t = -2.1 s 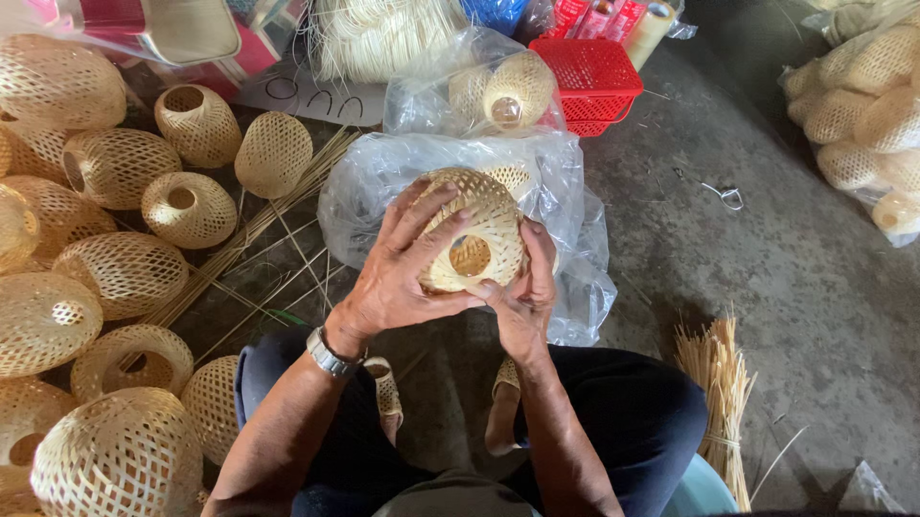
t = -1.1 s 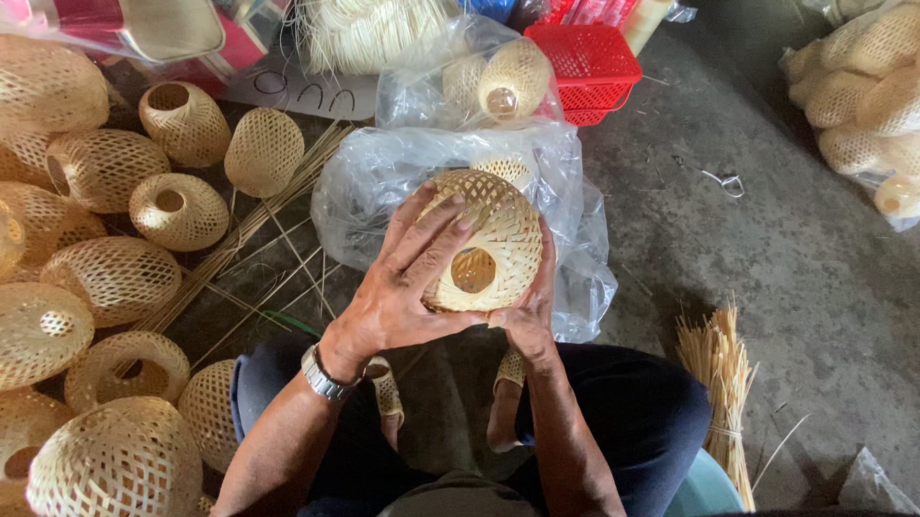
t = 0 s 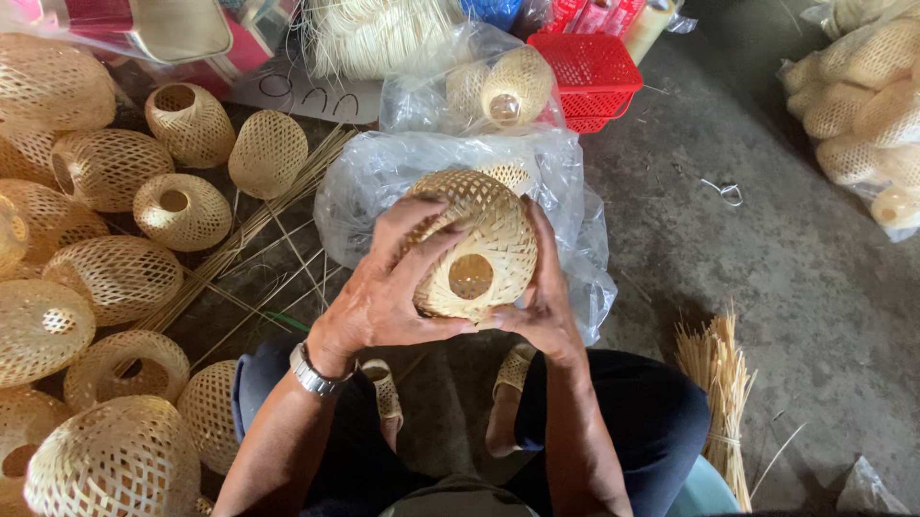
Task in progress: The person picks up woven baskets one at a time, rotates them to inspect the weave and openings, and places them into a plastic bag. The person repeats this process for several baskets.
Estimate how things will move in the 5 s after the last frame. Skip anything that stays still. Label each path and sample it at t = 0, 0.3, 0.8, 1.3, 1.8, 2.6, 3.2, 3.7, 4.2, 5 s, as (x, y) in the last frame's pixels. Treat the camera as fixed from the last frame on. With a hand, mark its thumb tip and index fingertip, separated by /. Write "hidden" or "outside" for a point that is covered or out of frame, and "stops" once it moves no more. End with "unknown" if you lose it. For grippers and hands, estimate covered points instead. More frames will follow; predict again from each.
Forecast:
woven bamboo basket: (470, 244) (469, 236) (468, 216) (467, 216) (463, 213) (452, 212) (457, 223) (471, 224) (466, 213) (460, 217)
left hand: (471, 333)/(460, 236) (466, 336)/(448, 213) (477, 308)/(432, 208) (472, 306)/(429, 211) (475, 306)/(425, 208) (467, 295)/(433, 212) (461, 305)/(436, 210) (484, 307)/(444, 201) (474, 303)/(443, 214) (458, 310)/(445, 216)
right hand: (489, 319)/(533, 200) (483, 312)/(543, 202) (454, 307)/(506, 268) (454, 306)/(503, 269) (451, 303)/(499, 269) (448, 302)/(502, 258) (444, 305)/(501, 252) (449, 289)/(511, 243) (445, 298)/(511, 242) (440, 306)/(501, 240)

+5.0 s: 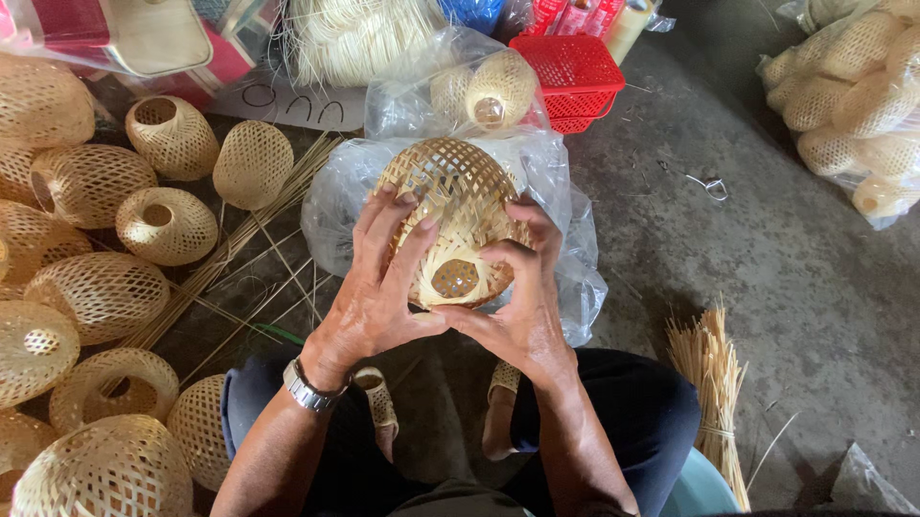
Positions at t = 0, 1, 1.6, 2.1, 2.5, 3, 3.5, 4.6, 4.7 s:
woven bamboo basket: (448, 223) (447, 226) (435, 225) (440, 224) (458, 227) (439, 225) (440, 228) (477, 272) (484, 265)
left hand: (451, 315)/(433, 223) (455, 316)/(430, 221) (459, 318)/(432, 228) (453, 310)/(434, 222) (473, 308)/(424, 200) (458, 303)/(420, 203) (461, 305)/(428, 202) (475, 283)/(431, 210) (470, 267)/(441, 211)
right hand: (432, 312)/(489, 245) (437, 321)/(487, 239) (443, 323)/(482, 245) (442, 313)/(487, 243) (443, 307)/(488, 232) (441, 307)/(472, 241) (441, 310)/(458, 235) (473, 315)/(497, 252) (493, 293)/(502, 251)

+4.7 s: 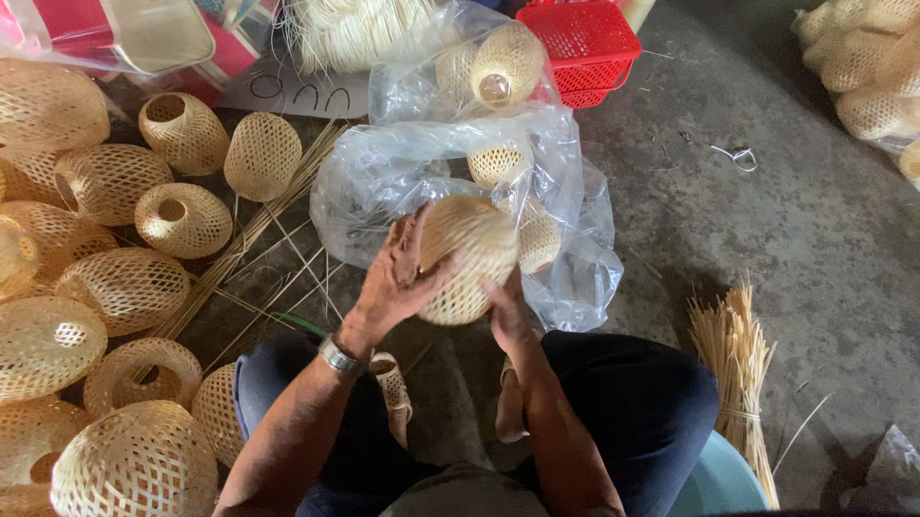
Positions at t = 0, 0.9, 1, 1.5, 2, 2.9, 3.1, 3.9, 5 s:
woven bamboo basket: (463, 258) (459, 203) (452, 211) (452, 187) (403, 148) (403, 148) (403, 148) (403, 148) hidden
large clear plastic bag: (463, 211) (463, 211) (463, 211) (434, 135) (421, 193) (451, 186) (458, 186) (461, 169) (489, 187)
woven bamboo basket: (532, 238) (532, 238) (532, 238) (532, 238) (532, 238) (532, 238) (532, 238) (550, 180) (560, 161)
left hand: (458, 258)/(426, 201) (381, 175)/(348, 124) (374, 177)/(349, 144) (300, 56)/(307, 56) (254, 99)/(276, 96) (387, 159)/(397, 128) (370, 97)/(363, 96) (428, 77)/(418, 35) (477, 96)/(463, 65)
right hand: (485, 282)/(497, 238) (502, 235)/(482, 226) (494, 238)/(474, 233) (492, 203)/(470, 209) (479, 230)/(485, 201) outside (526, 113)/(517, 116) (578, 185)/(590, 155) (536, 203)/(558, 178)

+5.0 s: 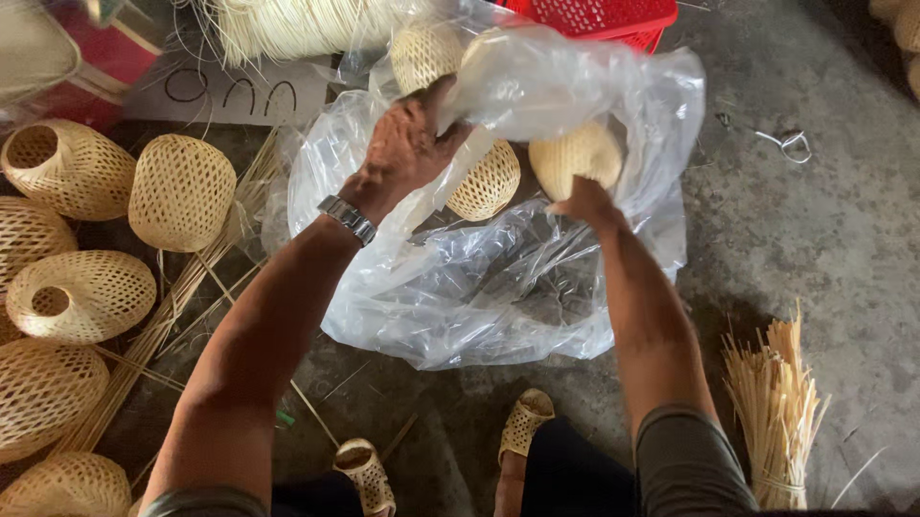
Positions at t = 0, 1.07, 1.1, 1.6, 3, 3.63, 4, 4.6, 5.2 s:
woven bamboo basket: (181, 192) (181, 192) (181, 192) (181, 192) (328, 285) (509, 304) (506, 331) (494, 311) (470, 326)
left hand: (470, 124)/(448, 75) (260, 374)/(232, 341) (255, 370)/(224, 340) (180, 228)/(186, 227) outside/(114, 358) (445, 507)/(340, 410) outside/(428, 506) outside/(329, 368) (267, 385)/(343, 300)
right hand: (546, 213)/(573, 178) (585, 396)/(563, 349) (586, 395)/(565, 348) (542, 343)/(545, 305) (507, 472)/(521, 293) (678, 290)/(578, 263) (577, 235)/(508, 233) (651, 263)/(571, 235) (651, 360)/(590, 261)

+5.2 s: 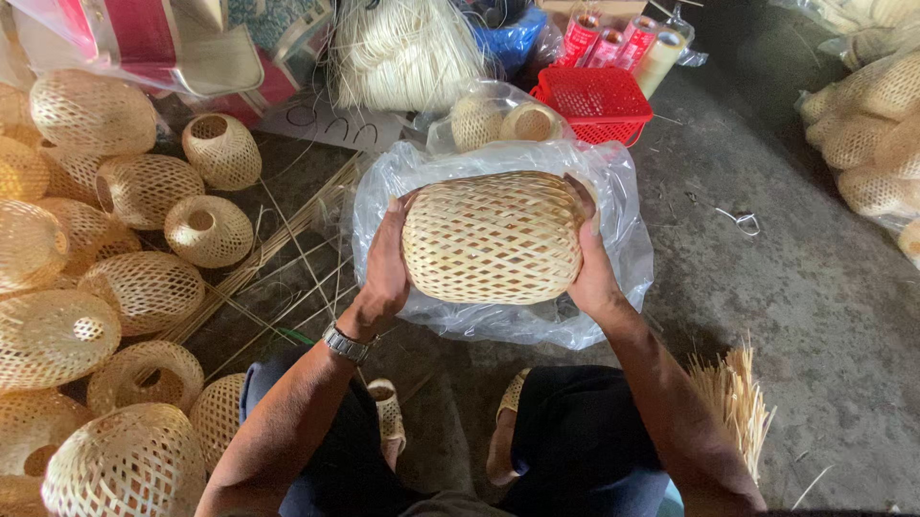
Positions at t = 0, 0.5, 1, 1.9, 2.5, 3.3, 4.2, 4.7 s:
woven bamboo basket: (492, 237) (495, 246) (494, 250) (496, 249) (496, 245) (504, 237) (508, 225) (512, 225)
left hand: (389, 200)/(424, 190) (390, 210)/(410, 176) (404, 218)/(406, 183) (424, 212)/(423, 183) (429, 207)/(428, 170) (435, 209)/(424, 183) (443, 212)/(460, 185) (447, 216)/(475, 205)
right hand: (595, 219)/(567, 182) (588, 227)/(550, 207) (578, 225)/(539, 213) (548, 237)/(538, 213) (559, 230)/(544, 205) (578, 214)/(569, 173) (582, 213)/(575, 168) (578, 217)/(575, 167)

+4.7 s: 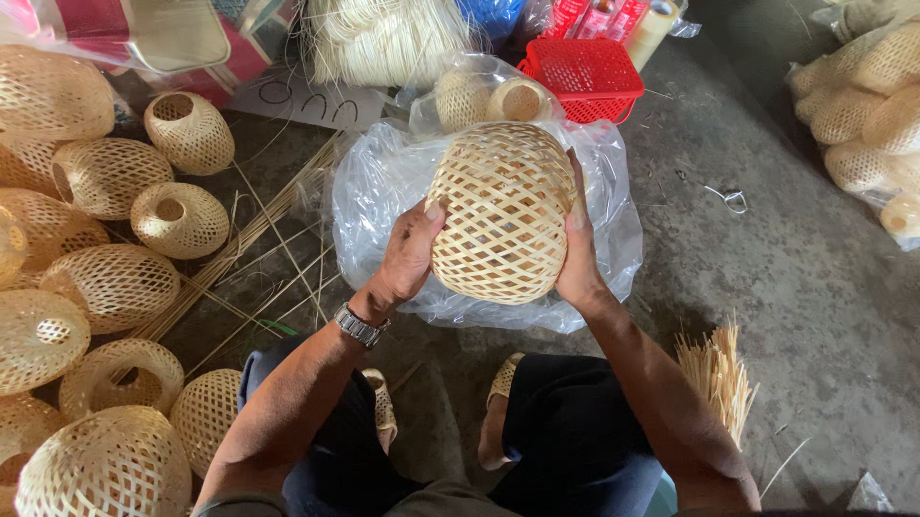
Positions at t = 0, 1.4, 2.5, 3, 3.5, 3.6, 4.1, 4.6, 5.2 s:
woven bamboo basket: (502, 213) (521, 213) (519, 208) (510, 212) (509, 223) (510, 223) (508, 222) (508, 221) (502, 215)
left hand: (436, 206)/(464, 193) (432, 200)/(446, 168) (437, 203)/(433, 169) (431, 201)/(427, 160) (454, 210)/(448, 187) (455, 213)/(448, 190) (459, 210)/(448, 191) (462, 207)/(453, 190) (433, 191)/(450, 187)
right hand: (575, 208)/(570, 153) (610, 188)/(561, 175) (614, 181)/(556, 169) (605, 185)/(552, 175) (595, 185)/(534, 186) (593, 182)/(531, 184) (591, 181)/(528, 183) (591, 178)/(528, 181) (590, 180)/(537, 176)

